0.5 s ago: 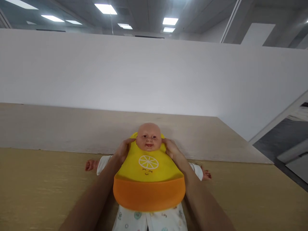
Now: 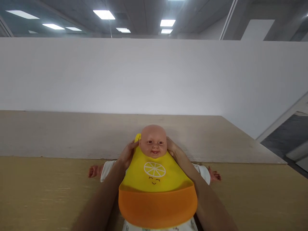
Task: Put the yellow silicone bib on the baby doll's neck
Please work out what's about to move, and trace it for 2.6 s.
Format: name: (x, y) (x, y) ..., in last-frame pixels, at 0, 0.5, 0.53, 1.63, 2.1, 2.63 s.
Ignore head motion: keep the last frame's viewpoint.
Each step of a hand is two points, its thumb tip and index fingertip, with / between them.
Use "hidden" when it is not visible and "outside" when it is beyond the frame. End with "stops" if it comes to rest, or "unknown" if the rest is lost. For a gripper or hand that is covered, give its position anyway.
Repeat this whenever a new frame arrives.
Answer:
left hand: (142, 143)/(145, 139) (143, 146)/(144, 143) (144, 146)/(145, 144) (142, 144)/(138, 138) stops

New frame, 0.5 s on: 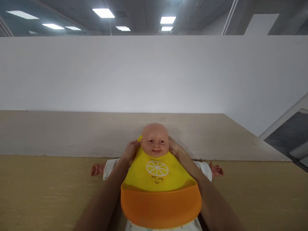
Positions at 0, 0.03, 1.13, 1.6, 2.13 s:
left hand: (146, 144)/(146, 142) (146, 145)/(147, 143) (144, 143)/(140, 136) (140, 139)/(140, 139) (141, 140)/(139, 137)

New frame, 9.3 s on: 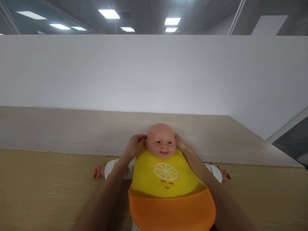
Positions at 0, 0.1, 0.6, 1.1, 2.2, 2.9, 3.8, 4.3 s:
yellow silicone bib with orange pocket: (168, 188) (169, 188) (166, 186) (161, 178) (160, 177) (160, 172) (159, 171) (159, 167)
baby doll in white pajamas: (163, 148) (163, 147) (163, 146) (161, 142) stops
left hand: (146, 142)/(152, 142) (144, 140)/(151, 141) (148, 139)/(152, 142) (148, 140)/(151, 143) (148, 141)/(149, 144) (148, 147)/(147, 148) (147, 148)/(149, 147) (144, 148)/(145, 145)
right hand: (164, 140)/(163, 141) (167, 139)/(165, 140) (173, 141)/(168, 142) (172, 143)/(167, 143) (171, 143)/(166, 143) (177, 154)/(175, 150) (178, 156)/(177, 151) (177, 151)/(177, 148)

